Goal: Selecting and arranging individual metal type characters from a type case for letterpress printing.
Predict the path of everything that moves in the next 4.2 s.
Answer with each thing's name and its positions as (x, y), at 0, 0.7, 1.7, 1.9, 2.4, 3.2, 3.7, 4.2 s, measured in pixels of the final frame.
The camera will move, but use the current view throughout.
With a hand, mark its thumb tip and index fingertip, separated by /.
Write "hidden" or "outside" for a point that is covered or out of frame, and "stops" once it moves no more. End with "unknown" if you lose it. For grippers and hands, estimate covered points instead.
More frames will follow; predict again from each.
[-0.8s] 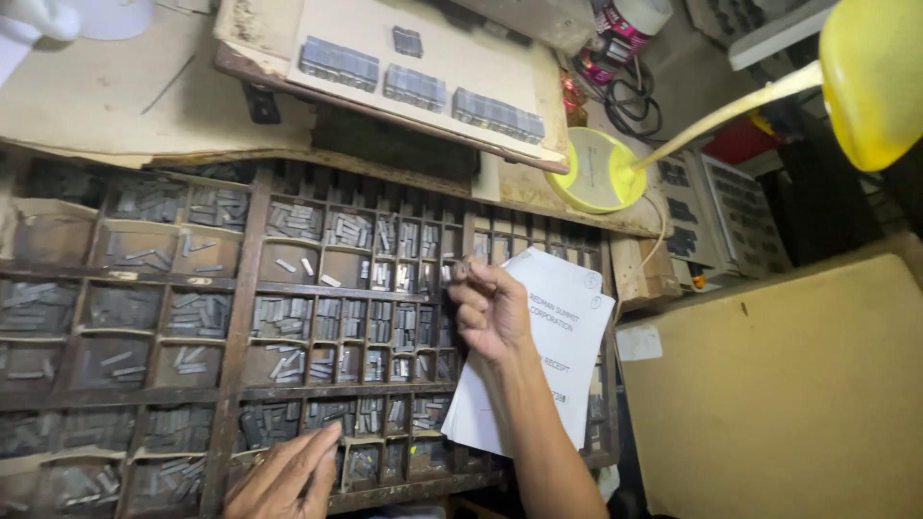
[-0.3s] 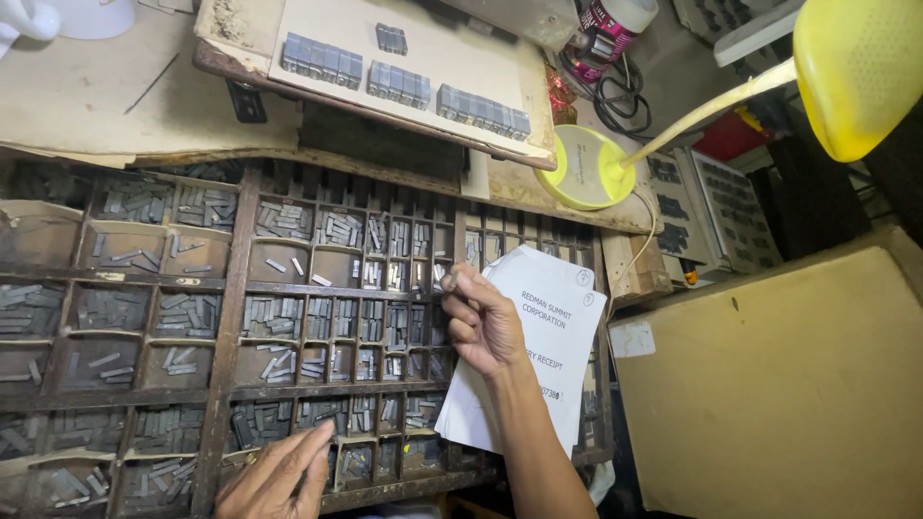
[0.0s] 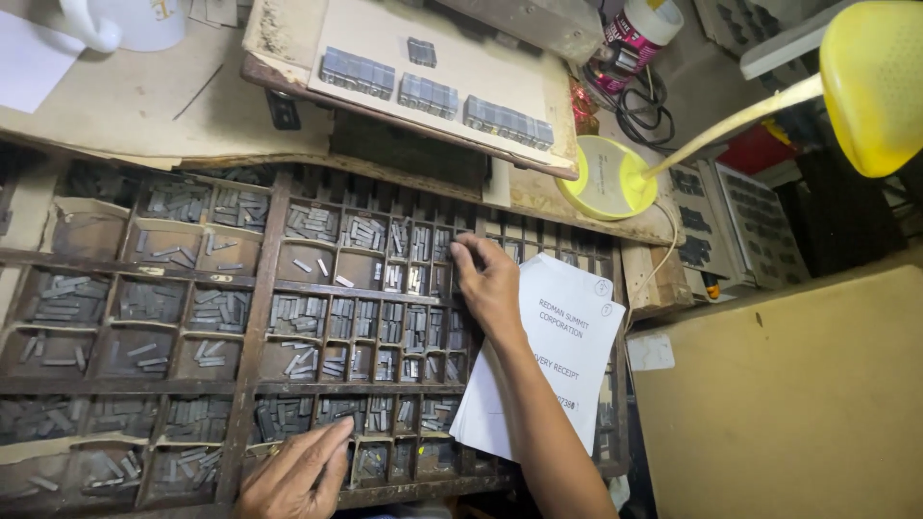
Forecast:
small metal type piece: hidden hidden hidden hidden (428, 246) (404, 288) (336, 437) hidden
left hand: (344, 448)/(351, 419) (347, 446)/(353, 417) (347, 440)/(353, 418) (347, 443)/(354, 417) (345, 444)/(351, 417) (318, 436)/(323, 414) (315, 443)/(327, 424) (319, 442)/(333, 412)
right hand: (454, 249)/(455, 237) (442, 249)/(427, 233) (424, 252)/(434, 225) (428, 251)/(442, 226) (427, 250)/(430, 229) (416, 297)/(411, 291) (347, 449)/(340, 437) (350, 439)/(342, 443)

